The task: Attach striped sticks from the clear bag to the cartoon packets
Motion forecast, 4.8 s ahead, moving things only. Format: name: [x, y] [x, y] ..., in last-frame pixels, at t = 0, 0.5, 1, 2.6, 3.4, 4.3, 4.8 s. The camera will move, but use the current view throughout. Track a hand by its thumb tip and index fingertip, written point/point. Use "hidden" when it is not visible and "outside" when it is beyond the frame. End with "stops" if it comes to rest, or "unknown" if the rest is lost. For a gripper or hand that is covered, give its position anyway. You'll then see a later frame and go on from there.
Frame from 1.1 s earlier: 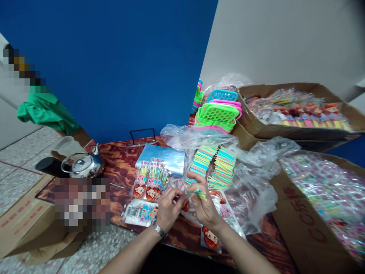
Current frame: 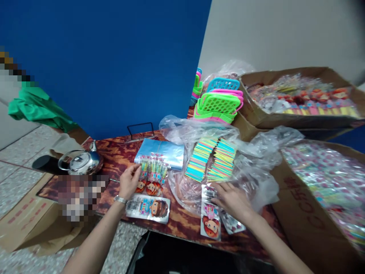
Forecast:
cartoon girl packet: [210, 217] [210, 217] [200, 209] [188, 206] [188, 200] [181, 194] [180, 194]
small bunch of striped sticks: hidden hidden hidden [202, 168] hidden [188, 184] [187, 186]
left hand: [141, 168]/[142, 166] [152, 171]/[148, 161] [202, 200]/[202, 205] [189, 195]/[184, 200] [188, 191]/[185, 194] [185, 190]/[187, 184] [183, 190]/[186, 185]
right hand: [215, 196]/[212, 187] [216, 189]/[214, 189] [211, 192]/[209, 192] [200, 166]/[198, 172] unknown

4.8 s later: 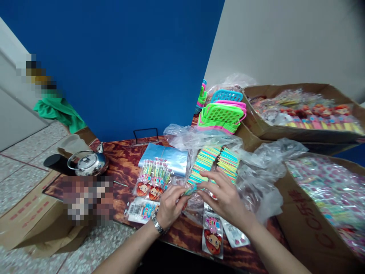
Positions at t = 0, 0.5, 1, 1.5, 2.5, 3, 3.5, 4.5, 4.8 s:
cartoon girl packet: [182, 199] [183, 198] [165, 200] [147, 181] stops
cartoon girl packet: [213, 231] [213, 231] [213, 231] [213, 231] [188, 213] [187, 216] [187, 214] stops
small bunch of striped sticks: [190, 191] [190, 192] [172, 186] [149, 171] [146, 172] stops
left hand: [186, 196]/[189, 191] [186, 196]/[190, 191] [170, 188]/[171, 187] [149, 171]/[147, 165] [195, 207]/[190, 210] [192, 207]/[188, 211] [192, 206]/[187, 210] [190, 202]/[186, 207] [191, 203]/[186, 208]
right hand: [201, 191]/[197, 187] [198, 193]/[193, 188] [209, 189]/[204, 178] [215, 202]/[215, 199] [202, 181]/[199, 177] [200, 176]/[198, 176] [202, 174]/[201, 174] [199, 174]/[197, 175] [201, 169]/[200, 171]

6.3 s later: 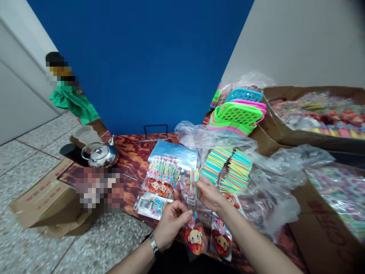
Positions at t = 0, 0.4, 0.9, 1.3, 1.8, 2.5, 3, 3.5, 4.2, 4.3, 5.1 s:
cartoon girl packet: [193, 224] [182, 235] [156, 224] [166, 216] [200, 235] [228, 246] [238, 235] [231, 232] [208, 216] [205, 214] [202, 208]
small bunch of striped sticks: [194, 182] [165, 177] [134, 162] [172, 173] [208, 197] [231, 206] [240, 201] [239, 199] [229, 189] [222, 181] [234, 170]
left hand: [192, 211]/[186, 216] [182, 221]/[177, 225] [151, 211]/[149, 216] [161, 202]/[161, 203] [194, 215]/[191, 212] [221, 223]/[215, 219] [232, 216]/[224, 213] [222, 213]/[216, 212] [202, 202]/[197, 206] [201, 201]/[196, 206] [205, 200]/[200, 203]
right hand: [191, 182]/[189, 173] [159, 174]/[162, 172] [128, 163]/[132, 165] [167, 178]/[166, 176] [200, 198]/[195, 196] [222, 206]/[216, 203] [230, 202]/[224, 197] [229, 199]/[224, 197] [222, 189]/[219, 191] [218, 182]/[216, 184] [231, 168]/[223, 167]

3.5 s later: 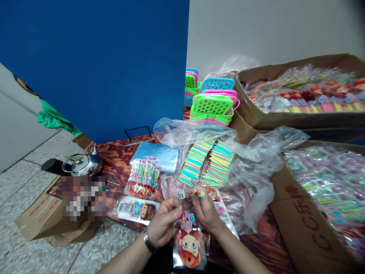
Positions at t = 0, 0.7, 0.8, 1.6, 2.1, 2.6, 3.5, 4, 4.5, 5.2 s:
cartoon girl packet: [188, 228] [173, 214] [171, 213] [171, 206] [172, 204] [168, 199] [163, 199] [161, 199] [136, 183] [133, 179]
cartoon girl packet: [200, 228] [200, 228] [200, 228] [200, 228] [200, 228] [200, 228] [200, 228] [200, 228] [200, 228] [198, 214]
small bunch of striped sticks: [200, 194] [195, 185] [194, 177] [195, 166] [187, 177] [174, 189] [168, 191] [166, 193] [138, 174] [134, 171]
left hand: [182, 210]/[180, 209] [169, 201]/[166, 205] [168, 200]/[165, 205] [174, 198]/[171, 202] [178, 197]/[176, 200] [174, 195]/[176, 192] [169, 197]/[173, 193] [168, 199]/[172, 196] [139, 172]/[140, 170] [178, 199]/[179, 186]
right hand: [194, 195]/[189, 194] [191, 185]/[189, 187] [191, 178]/[191, 180] [194, 163]/[189, 163] [186, 174]/[179, 174] [186, 186]/[182, 172] [179, 191]/[171, 184] [175, 192]/[169, 181] [198, 196]/[196, 188] [205, 192]/[202, 193]

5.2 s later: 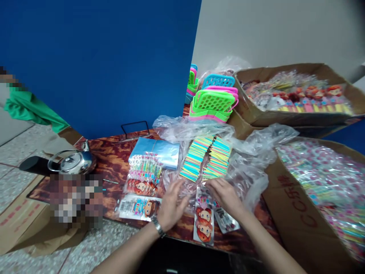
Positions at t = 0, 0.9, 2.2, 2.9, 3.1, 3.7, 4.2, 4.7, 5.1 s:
cartoon girl packet: [204, 207] [179, 208] [180, 205] [178, 207] [180, 208] [180, 208] [178, 199] [179, 197] [172, 195]
small bunch of striped sticks: hidden hidden [194, 167] [192, 174] [193, 180] [191, 169] [202, 161] [193, 172] [176, 187]
left hand: [185, 194]/[184, 181] [186, 202]/[180, 206] [182, 197]/[178, 201] [180, 198]/[176, 203] [180, 200]/[176, 204] [180, 200]/[176, 204] [180, 194]/[176, 197] [181, 192]/[178, 194] [174, 190]/[174, 188]
right hand: [209, 185]/[206, 186] [191, 170]/[190, 169] [192, 168]/[189, 171] [189, 175]/[187, 175] [190, 181]/[186, 179] [190, 172]/[188, 169] [198, 161]/[194, 161] [190, 172]/[182, 173] [199, 178]/[194, 167]

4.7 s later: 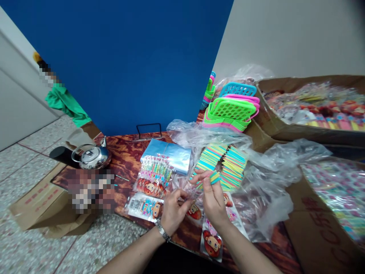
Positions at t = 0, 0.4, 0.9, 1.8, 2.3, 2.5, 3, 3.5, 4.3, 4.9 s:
cartoon girl packet: [189, 203] [184, 200] [151, 177] [144, 176] stops
cartoon girl packet: [212, 235] [212, 235] [212, 235] [194, 211] [191, 220] [191, 221] [190, 219] [188, 215] stops
small bunch of striped sticks: [209, 180] [188, 193] [153, 169] [146, 167] stops
left hand: [191, 198]/[188, 200] [185, 195]/[185, 193] [152, 171]/[151, 168] [200, 207]/[194, 211] [196, 211]/[189, 213] [196, 211]/[189, 213] [194, 209]/[187, 211] [191, 206]/[186, 209] stops
right hand: [205, 180]/[196, 179] [214, 187]/[209, 175] [219, 205]/[217, 199] [211, 199]/[206, 198] [202, 177]/[201, 174] [203, 177]/[201, 177] [204, 173]/[203, 176] [205, 176]/[203, 180] [204, 177]/[201, 175] [204, 175]/[204, 174]

